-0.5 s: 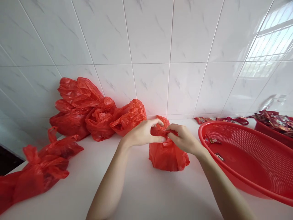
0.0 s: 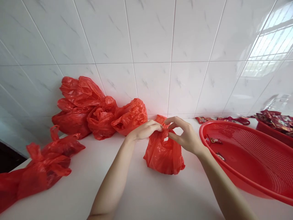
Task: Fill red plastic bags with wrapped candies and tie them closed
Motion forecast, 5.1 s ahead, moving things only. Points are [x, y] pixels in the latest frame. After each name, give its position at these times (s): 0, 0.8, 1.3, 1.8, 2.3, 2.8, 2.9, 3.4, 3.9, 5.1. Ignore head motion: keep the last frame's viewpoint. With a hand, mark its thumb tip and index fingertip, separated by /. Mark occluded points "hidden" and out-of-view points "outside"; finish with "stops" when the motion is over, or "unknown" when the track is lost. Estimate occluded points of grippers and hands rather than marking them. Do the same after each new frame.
red plastic bag filled with candies: [164, 153] [163, 147] [166, 146] [167, 152] [164, 151] [163, 149] [163, 150] [173, 146] [135, 149] [85, 143]
empty red plastic bag: [160, 120] [160, 120] [160, 120] [160, 120] [160, 120] [160, 120] [160, 120] [160, 120] [160, 120] [172, 132]
left hand: [161, 128]/[162, 132] [159, 123]/[160, 122] [170, 134]/[171, 126] [171, 119]/[169, 128] [164, 114]/[162, 121] [161, 113]/[160, 120] [160, 113]/[158, 121] [170, 116]/[169, 110] [131, 122]/[133, 127] [163, 125]/[163, 118]
right hand: [168, 133]/[164, 128] [184, 150]/[179, 154] [178, 122]/[177, 125] [162, 133]/[163, 137] [158, 144]/[157, 141] [162, 131]/[161, 138] [162, 131]/[162, 140] [168, 131]/[178, 139] [181, 132]/[176, 130] [185, 139]/[176, 130]

